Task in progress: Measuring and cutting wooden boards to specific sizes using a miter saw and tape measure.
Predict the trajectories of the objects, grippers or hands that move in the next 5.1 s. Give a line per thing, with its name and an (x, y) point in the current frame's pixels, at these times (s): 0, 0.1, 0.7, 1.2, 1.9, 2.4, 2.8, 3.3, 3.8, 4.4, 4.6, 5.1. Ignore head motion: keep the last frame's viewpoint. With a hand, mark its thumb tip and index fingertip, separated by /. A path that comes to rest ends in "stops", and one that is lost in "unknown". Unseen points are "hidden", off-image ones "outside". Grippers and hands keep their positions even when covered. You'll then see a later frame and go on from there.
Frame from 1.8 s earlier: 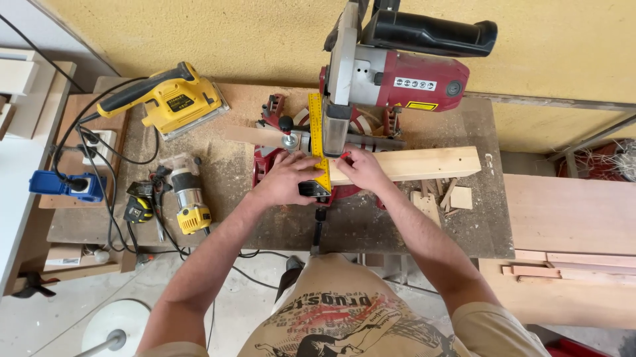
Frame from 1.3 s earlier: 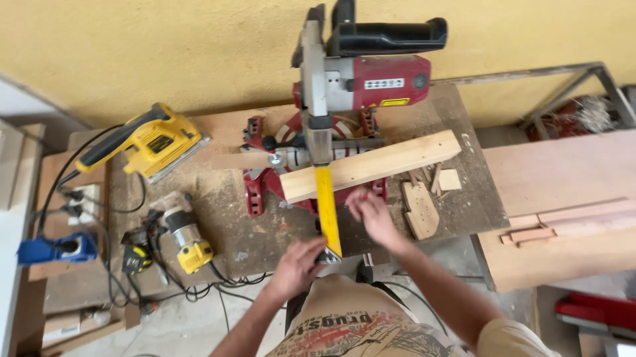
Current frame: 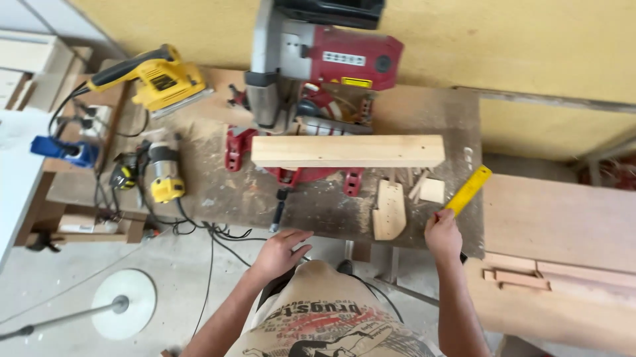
yellow try square: (463, 196) (463, 200) (439, 205) stops
hold-down clamp with black knob: (238, 97) (238, 97) (238, 97) (229, 112) (232, 109) (230, 108) (231, 108) (230, 106) (231, 106) (235, 101) (231, 100) (216, 102)
left hand: (310, 245)/(313, 232) (300, 241)/(303, 228) (220, 120)/(220, 123) (230, 98)/(237, 110) (233, 98)/(239, 111) (234, 99)/(240, 111) (230, 98)/(240, 110) (227, 96)/(231, 104) (225, 90)/(231, 100) (228, 94)/(231, 101) (221, 91)/(226, 107) (224, 114)/(228, 120)
right hand: (433, 217)/(439, 218) (417, 217)/(425, 219) (241, 165)/(254, 159) (234, 99)/(250, 110) (239, 111)/(249, 105) (235, 120)/(238, 94) (245, 112)/(240, 98) (241, 111)/(240, 96) (232, 109)/(231, 94) (233, 106)/(234, 87) (234, 125)/(241, 99) (295, 155)/(299, 137)

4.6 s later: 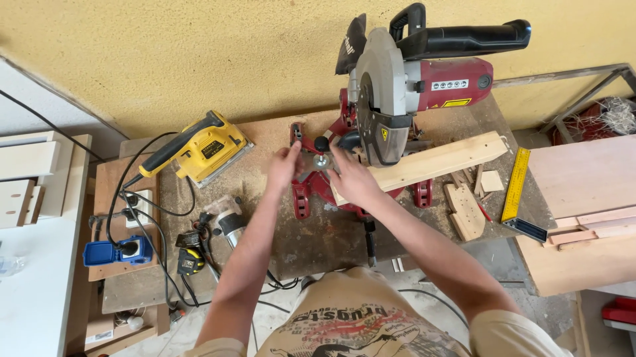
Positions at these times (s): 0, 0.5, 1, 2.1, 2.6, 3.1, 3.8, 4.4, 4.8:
thick pine beam: (419, 167) (419, 167) (416, 169) (404, 156) (410, 157) (367, 163) stops
hold-down clamp with black knob: (321, 149) (291, 155) (274, 138) stops
miter saw head with black handle: (404, 85) (404, 85) (404, 85) (404, 85) (402, 87) (385, 117) (386, 122) stops
left hand: (299, 143)/(300, 157) (298, 165)/(299, 170) (316, 182)/(316, 179) (342, 178)/(338, 143) (344, 178)/(339, 145) (343, 174)/(338, 143) stops
right hand: (330, 172)/(331, 146) (396, 184)/(397, 166) (409, 184)/(405, 153) (396, 170)/(409, 143) (439, 69)/(445, 67) (428, 119)/(431, 113) (431, 137)/(432, 128) (432, 138)/(433, 132) (432, 140)/(433, 133)

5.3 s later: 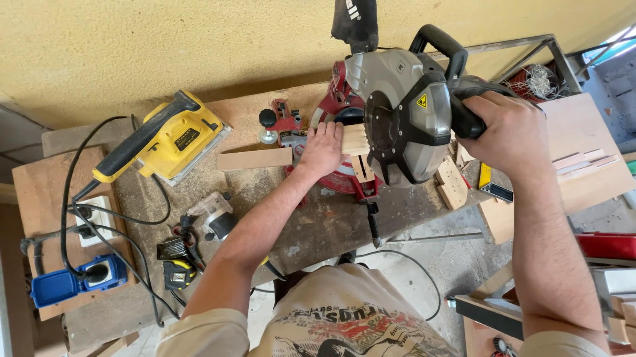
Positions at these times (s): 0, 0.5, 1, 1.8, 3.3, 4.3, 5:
thick pine beam: (356, 139) (355, 139) (445, 127) (420, 130) (420, 126) (425, 124) (414, 130)
thin brown wood strip: (255, 159) (255, 159) (255, 159) (255, 159) (272, 152) (290, 143) (291, 148)
miter saw head with black handle: (411, 107) (410, 107) (417, 79) (413, 62) stops
left hand: (351, 156)/(340, 124) (350, 156)/(339, 124) (351, 160)/(342, 123) (351, 160)/(339, 126) (277, 163)/(288, 148) (298, 158)/(306, 148) (300, 158)/(305, 153)
right hand: (464, 125)/(467, 115) (464, 124)/(467, 118) (477, 54)/(490, 47) (378, 148)/(377, 125) (371, 160)/(366, 135) (355, 150)/(345, 124) (309, 153)/(311, 137)

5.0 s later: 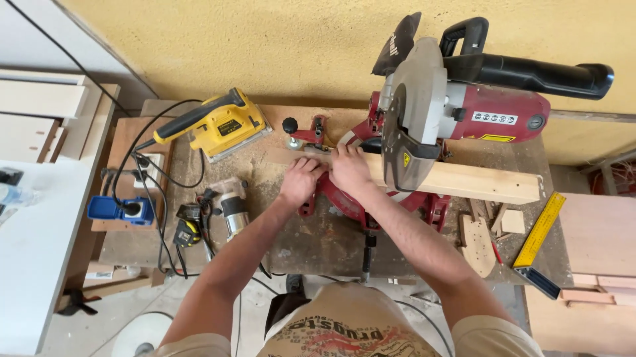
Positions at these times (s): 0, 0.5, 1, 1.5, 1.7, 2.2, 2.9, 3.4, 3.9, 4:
thin brown wood strip: (301, 158) (283, 158) (283, 158) (283, 158) (277, 159) (285, 158) (285, 161) (289, 161) (259, 156) (260, 152)
hold-down clamp with black knob: (292, 131) (292, 131) (307, 154) (331, 158) (330, 157) (330, 157) (318, 158) (306, 158) stops
left hand: (319, 173)/(326, 170) (293, 148)/(287, 141) (304, 167)/(302, 162) (328, 170)/(326, 165) (315, 175)/(317, 167) (310, 170)/(307, 162) (317, 172)/(313, 170) (298, 178)/(298, 151) (250, 171)/(245, 160) (250, 167)/(247, 160)

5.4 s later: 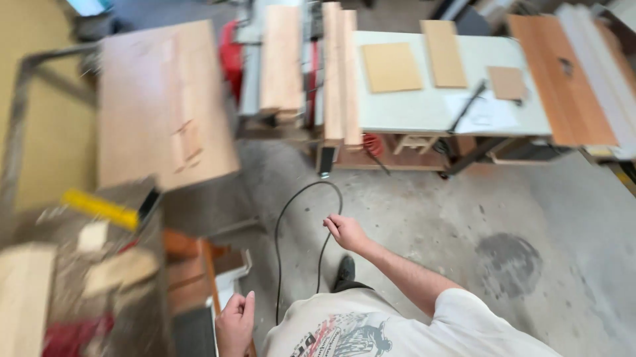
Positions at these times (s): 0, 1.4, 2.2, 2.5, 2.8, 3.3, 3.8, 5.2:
thick pine beam: (24, 300) (24, 300) (24, 300) (24, 300) (24, 300) (24, 300) (24, 300) (25, 355)
square brown MDF board: (507, 83) (507, 83) (513, 38) (461, 64) (401, 171) (307, 339) outside outside
left hand: (251, 295)/(244, 315) (508, 82)/(503, 85) (572, 36)/(567, 14) (431, 44)/(401, 54) (415, 166)/(405, 178) (327, 355)/outside outside outside
right hand: (327, 222)/(327, 227) (530, 99)/(543, 100) (538, 37)/(538, 44) (493, 53)/(492, 57) (428, 150)/(428, 157) (323, 307)/(324, 307) outside outside

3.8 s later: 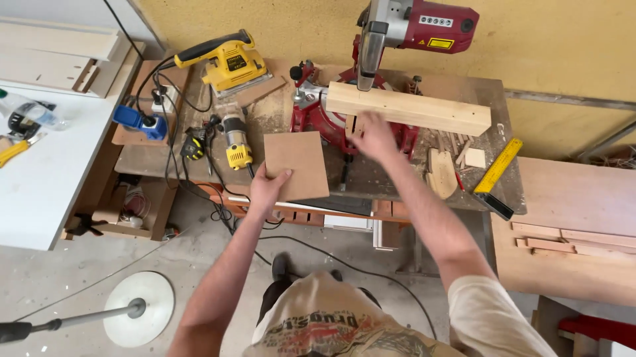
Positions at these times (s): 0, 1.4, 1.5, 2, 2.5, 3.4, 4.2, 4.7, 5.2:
square brown MDF board: (296, 166) (297, 112) stops
left hand: (294, 171)/(270, 160) (291, 106)/(279, 100) (291, 106)/(279, 100) (292, 104)/(280, 99) (297, 95)/(286, 80) (300, 80)/(296, 77) (305, 60)/(300, 74) (309, 67)/(302, 67) (306, 66)/(300, 68)
right hand: (349, 137)/(356, 116) (346, 109)/(342, 81) (342, 108)/(330, 77) (330, 112)/(323, 99) stops

